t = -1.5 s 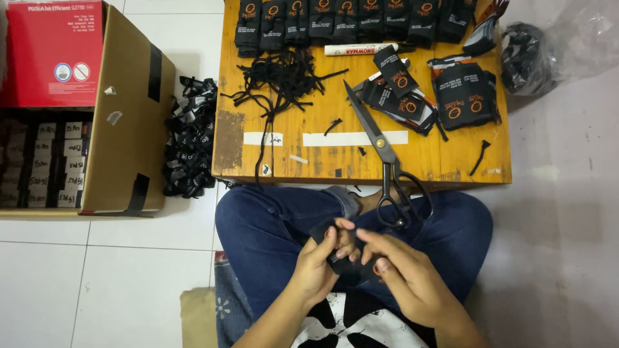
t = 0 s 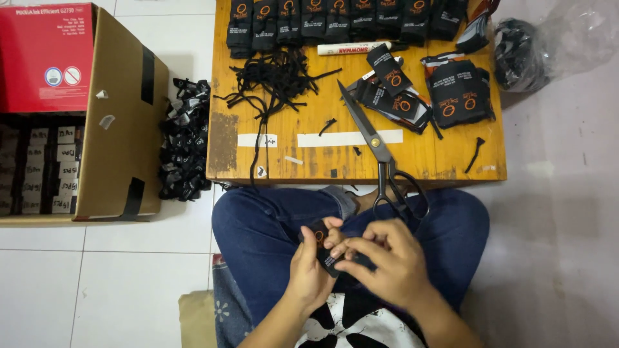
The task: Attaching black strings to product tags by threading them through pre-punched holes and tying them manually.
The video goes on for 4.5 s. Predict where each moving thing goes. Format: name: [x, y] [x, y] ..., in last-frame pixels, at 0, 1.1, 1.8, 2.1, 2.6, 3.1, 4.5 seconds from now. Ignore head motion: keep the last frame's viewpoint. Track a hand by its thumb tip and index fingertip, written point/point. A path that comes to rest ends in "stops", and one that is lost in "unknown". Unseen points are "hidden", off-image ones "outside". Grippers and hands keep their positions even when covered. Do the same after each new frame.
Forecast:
black tag with orange logo: [388, 70] [389, 171] [368, 240] [370, 261] [337, 253] [337, 253] hidden
left hand: [300, 225]/[338, 223] [314, 223]/[344, 222] [343, 245]/[346, 248] [329, 233]/[346, 242] [327, 255]/[349, 238] [349, 259]/[362, 241] [312, 225]/[337, 223]
right hand: [340, 266]/[349, 245] [400, 185]/[400, 176] [377, 241]/[382, 234] [377, 255]/[375, 253] [336, 256]/[338, 247] [336, 251]/[341, 242] [423, 141]/[425, 118]

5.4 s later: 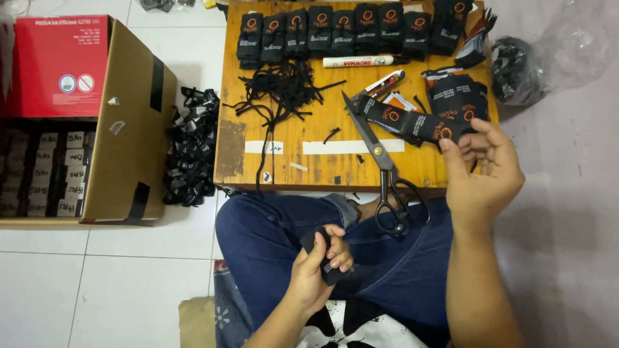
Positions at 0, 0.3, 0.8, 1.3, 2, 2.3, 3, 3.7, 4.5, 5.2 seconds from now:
stack of black tags: [322, 255] [324, 254] [325, 254] [345, 269] [332, 259] [323, 255] [340, 268] [330, 256] [345, 240] [341, 255]
black tag with orange logo: [431, 129] [425, 140] [420, 174] [347, 270] [332, 259] hidden hidden hidden hidden hidden
left hand: [318, 232]/[341, 232] [319, 231]/[341, 230] [318, 228]/[342, 229] [307, 238]/[357, 248] [324, 240]/[350, 250] [323, 240]/[346, 234] [363, 264]/[372, 261] [334, 246]/[349, 248] [304, 225]/[346, 211] [337, 230]/[351, 244]
right hand: [446, 144]/[474, 125] [446, 147]/[457, 142] [439, 173]/[449, 159] [345, 258]/[343, 251] [332, 270]/[336, 245] [337, 267]/[351, 226] [352, 268]/[350, 238] [349, 269]/[349, 262] [362, 255]/[370, 252] [353, 269]/[357, 269]

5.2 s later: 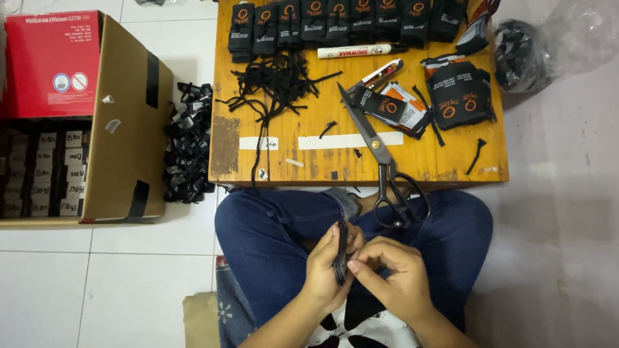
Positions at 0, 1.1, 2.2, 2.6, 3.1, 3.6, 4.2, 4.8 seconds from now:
right hand: [353, 266]/[357, 267] [352, 254]/[347, 249] [352, 259]/[355, 246] [351, 254]/[348, 249] [347, 263]/[355, 246] [352, 259]/[357, 244] [351, 257]/[349, 245] [352, 256]/[351, 245]

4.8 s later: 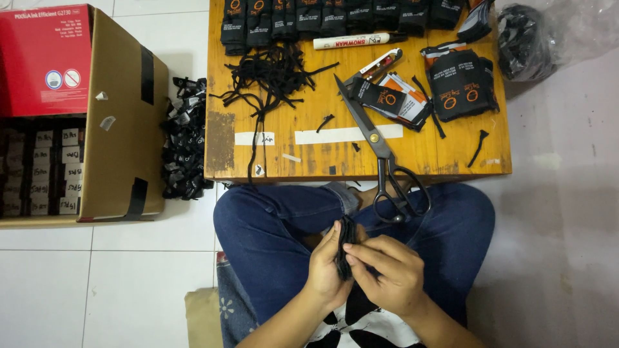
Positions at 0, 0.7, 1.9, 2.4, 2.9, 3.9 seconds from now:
stack of black tags: [345, 247] [348, 247] [341, 234] [339, 231] [340, 233] [340, 236]
left hand: [336, 224]/[357, 232] [338, 225]/[356, 235] [326, 228]/[347, 223] [335, 228]/[343, 228] [341, 231]/[346, 228] [332, 238]/[342, 217]
right hand: [350, 256]/[349, 245] [350, 260]/[343, 255] [346, 253]/[353, 212] [347, 247]/[351, 204] [349, 240]/[346, 223] [349, 244]/[343, 234]

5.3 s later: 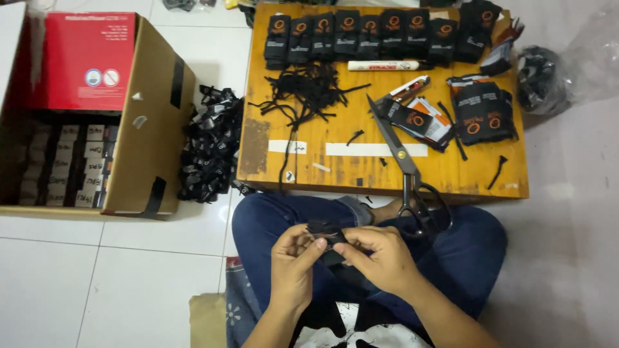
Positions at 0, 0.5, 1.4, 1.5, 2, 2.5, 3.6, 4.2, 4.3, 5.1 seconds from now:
stack of black tags: [328, 242] [294, 242] [294, 244] [299, 239] [337, 185] [349, 154] [340, 153] [335, 158] [333, 158] [343, 153]
short black string: hidden hidden [330, 114] [343, 148] hidden hidden hidden hidden hidden hidden
left hand: [323, 244]/[319, 229] [289, 240]/[281, 234] [289, 239]/[295, 214] [293, 236]/[300, 213] [333, 183]/[322, 174] [342, 160]/[344, 146] [317, 139]/[319, 130] [321, 136]/[319, 138] [321, 133]/[322, 133] [336, 159]/[339, 158]
right hand: [339, 250]/[342, 248] [306, 167]/[304, 149] [319, 125]/[316, 126] [327, 158]/[323, 159] [383, 184]/[377, 185] [356, 175]/[353, 172] [359, 168]/[355, 168] [356, 163]/[346, 160] [355, 162]/[343, 159] [353, 157]/[342, 152]

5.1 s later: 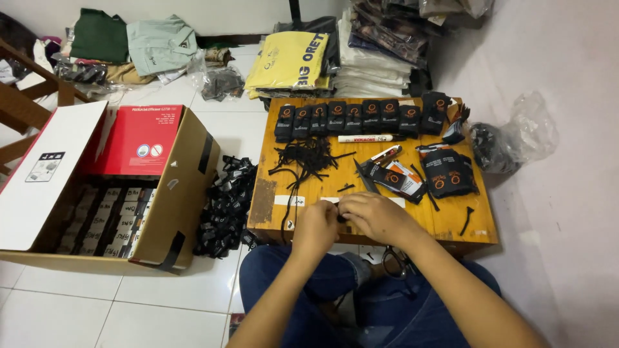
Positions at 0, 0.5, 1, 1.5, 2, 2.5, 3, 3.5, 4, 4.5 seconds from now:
right hand: [347, 215]/[339, 211] [348, 219]/[344, 218] [346, 208]/[340, 206] [343, 206]/[335, 205] [344, 211]/[330, 197] [340, 213]/[341, 212] [344, 216]/[345, 214] [347, 205]/[340, 206] [342, 210]/[343, 210] [347, 216]/[353, 214]

